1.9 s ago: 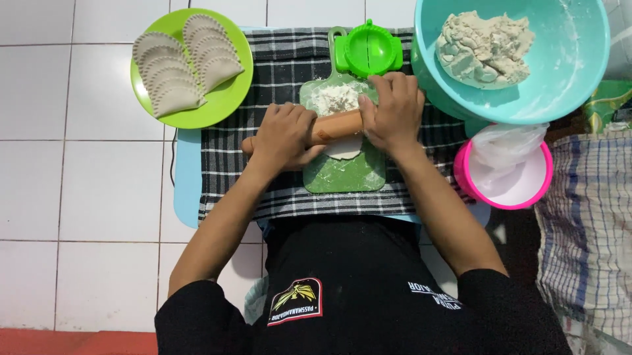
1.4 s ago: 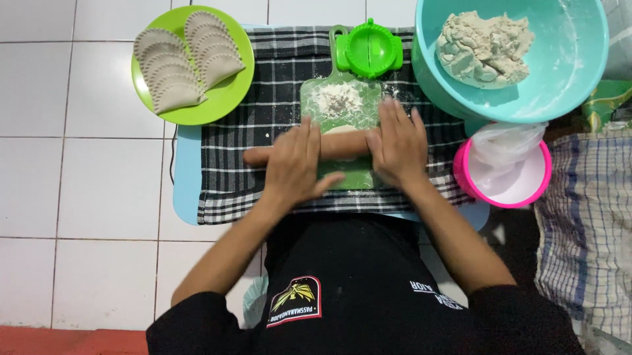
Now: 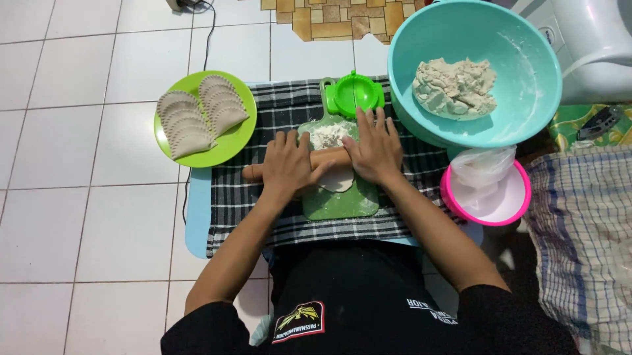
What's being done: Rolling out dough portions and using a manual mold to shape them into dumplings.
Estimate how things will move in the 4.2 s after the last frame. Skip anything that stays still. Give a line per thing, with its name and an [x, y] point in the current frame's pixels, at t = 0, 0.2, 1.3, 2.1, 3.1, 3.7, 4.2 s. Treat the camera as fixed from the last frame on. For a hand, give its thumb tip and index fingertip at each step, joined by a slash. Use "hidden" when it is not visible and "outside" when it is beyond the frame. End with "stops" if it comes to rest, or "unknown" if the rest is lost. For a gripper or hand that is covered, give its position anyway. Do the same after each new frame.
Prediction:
wooden rolling pin: [320, 161] [325, 179] [320, 165] [323, 183] [322, 202] stops
left hand: [331, 163]/[303, 136] [342, 208]/[311, 162] [337, 173]/[301, 144] [344, 223]/[306, 175] [321, 216]/[311, 191] [323, 219]/[315, 192] [317, 218]/[313, 193]
right hand: [340, 138]/[358, 107] [348, 179]/[368, 145] [341, 144]/[357, 116] [348, 187]/[359, 157] [325, 178]/[316, 169] [337, 173]/[332, 174] [345, 169]/[339, 167]

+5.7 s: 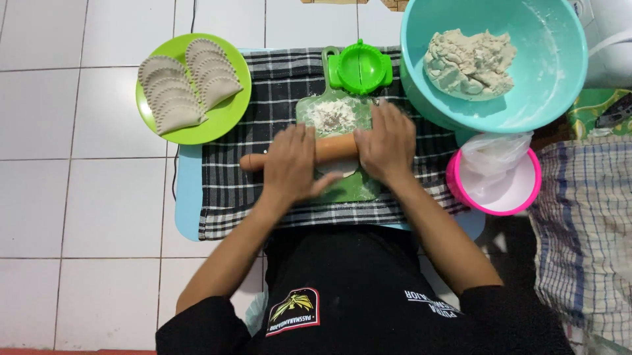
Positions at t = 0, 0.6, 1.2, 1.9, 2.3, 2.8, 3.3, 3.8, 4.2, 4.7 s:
wooden rolling pin: [325, 150] [323, 150] [321, 144] [322, 156] [318, 146] [327, 182] [319, 153] [323, 168] [317, 140] [324, 173]
flattened dough piece: [337, 159] [336, 162] [337, 159] [334, 156] [335, 160] [334, 157] [336, 150] [331, 155] [334, 138] [331, 156]
left hand: [342, 177]/[314, 131] [340, 174]/[306, 121] [338, 160]/[302, 111] [343, 191]/[306, 133] [329, 156]/[297, 131] [343, 231]/[309, 175] [328, 169]/[300, 126] [332, 202]/[305, 150] [323, 141]/[294, 111] [335, 210]/[306, 159]
right hand: [355, 127]/[370, 106] [350, 133]/[369, 101] [350, 115]/[368, 83] [351, 133]/[366, 98] [344, 116]/[360, 82] [356, 192]/[370, 159] [348, 137]/[362, 97] [353, 164]/[366, 126] [336, 109]/[363, 66] [360, 176]/[364, 142]

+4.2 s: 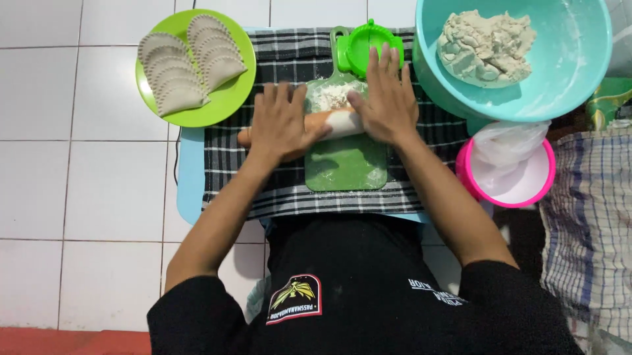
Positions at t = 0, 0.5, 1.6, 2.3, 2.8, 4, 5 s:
wooden rolling pin: [324, 125] [330, 160] [328, 169] [332, 170] [332, 171] [323, 137] [322, 126]
flattened dough piece: [342, 124] [338, 143] [337, 144] [337, 144] [337, 144] [337, 158] [337, 152]
left hand: [331, 127]/[300, 95] [341, 199]/[312, 145] [319, 185]/[316, 156] [310, 187]/[315, 156] [311, 187]/[314, 158] [300, 159]/[286, 126] [304, 150]/[285, 119]
right hand: [345, 93]/[375, 48] [367, 164]/[372, 129] [327, 129]/[321, 118] [402, 115]/[381, 113] [424, 115]/[402, 113] [337, 137]/[325, 125] [351, 136]/[357, 142]

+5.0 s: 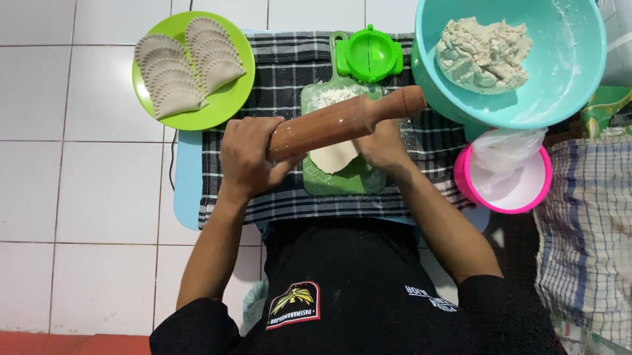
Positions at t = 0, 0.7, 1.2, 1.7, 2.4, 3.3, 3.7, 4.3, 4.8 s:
wooden rolling pin: [322, 127] [327, 130] [329, 139] [331, 147] [326, 128] [334, 151] [332, 147] [333, 150] [331, 140]
left hand: [304, 151]/[285, 120] [323, 150]/[307, 118] [336, 156]/[305, 113] [335, 180]/[306, 128] [330, 137]/[303, 97] [338, 196]/[313, 139] [341, 183]/[312, 125] [342, 187]/[309, 129] [345, 165]/[305, 113]
right hand: [350, 137]/[355, 143] [353, 96]/[365, 86] [361, 109]/[376, 76] [362, 137]/[381, 98] [348, 101]/[374, 62] [355, 152]/[376, 115] [355, 144]/[376, 104] [358, 142]/[379, 101] [358, 115]/[369, 82]

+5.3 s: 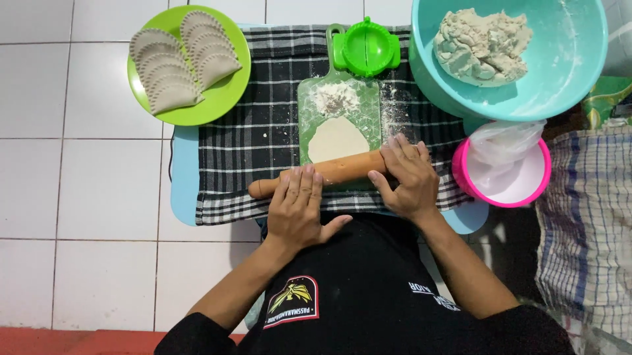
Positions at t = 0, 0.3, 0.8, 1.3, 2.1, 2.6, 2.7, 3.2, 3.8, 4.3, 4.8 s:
wooden rolling pin: [339, 171] [339, 171] [336, 176] [336, 177] [323, 184] [306, 131] [306, 126] [316, 116] [314, 112] stops
flattened dough piece: [338, 143] [338, 143] [332, 147] [333, 148] [353, 131] [338, 148] [338, 150] [339, 145] [340, 154] stops
left hand: [350, 216]/[320, 172] [334, 205]/[320, 175] [324, 197]/[311, 169] [321, 198]/[310, 174] [306, 186]/[291, 167] [295, 158]/[263, 129] [295, 154]/[264, 128] [301, 146]/[276, 120] [300, 142]/[276, 119] stops
right hand: [368, 175]/[381, 149] [373, 171]/[378, 151] [324, 137]/[319, 138] [325, 132]/[323, 135] [365, 119]/[357, 117] [352, 136]/[346, 135] [354, 137]/[352, 132] [361, 147]/[365, 129] [363, 154]/[361, 140] [324, 134]/[328, 123] [315, 132]/[321, 122]

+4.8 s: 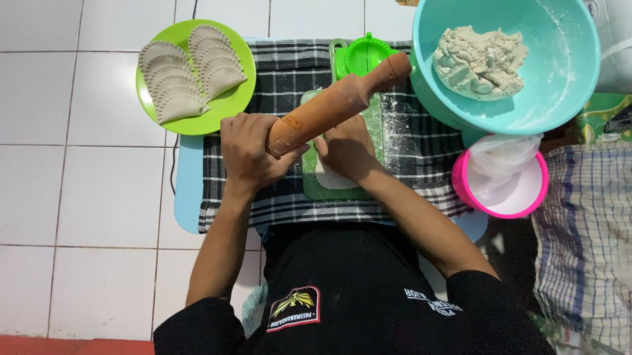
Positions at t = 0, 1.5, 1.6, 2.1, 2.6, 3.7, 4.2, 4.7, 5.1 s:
right hand: [318, 139]/[324, 129] [347, 125]/[351, 122] [356, 128]/[360, 124] [348, 158]/[356, 149] [330, 158]/[331, 138] [330, 133]/[340, 137] [355, 111]/[359, 102] [363, 109]/[364, 117] [350, 141]/[360, 147]

